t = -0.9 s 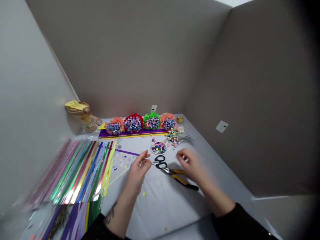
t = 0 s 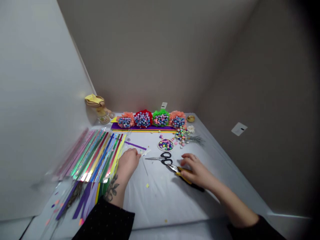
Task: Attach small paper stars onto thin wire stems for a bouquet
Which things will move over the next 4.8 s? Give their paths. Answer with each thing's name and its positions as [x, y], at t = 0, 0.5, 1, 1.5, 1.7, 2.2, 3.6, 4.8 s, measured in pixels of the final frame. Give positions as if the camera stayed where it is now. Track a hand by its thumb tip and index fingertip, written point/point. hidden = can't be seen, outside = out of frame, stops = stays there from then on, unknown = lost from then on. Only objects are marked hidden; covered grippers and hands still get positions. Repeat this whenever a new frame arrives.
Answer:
yellow and black pliers: [183, 175] [182, 174] [181, 173] [181, 173] [181, 173] [173, 151] [169, 155] [169, 154]
thin wire stem: hidden hidden hidden hidden hidden [145, 145] [151, 147] [152, 146]
left hand: [139, 155]/[138, 157] [136, 157]/[138, 156] [136, 155]/[137, 155] [137, 154]/[136, 154] [137, 155]/[137, 157] [140, 147]/[141, 148] [142, 153]/[145, 150] [141, 153]/[145, 151]
right hand: [182, 171]/[182, 166] [183, 180]/[181, 176] [183, 181]/[182, 177] [183, 181]/[182, 177] [183, 180]/[185, 181] [169, 160]/[167, 157] [168, 162]/[164, 160] [169, 162]/[164, 160]

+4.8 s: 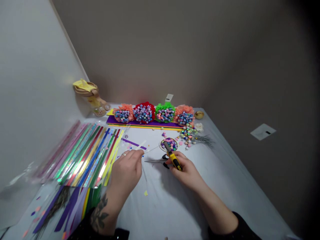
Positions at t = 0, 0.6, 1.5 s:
right hand: [173, 168]/[166, 165] [172, 172]/[169, 171] [176, 162]/[172, 158]

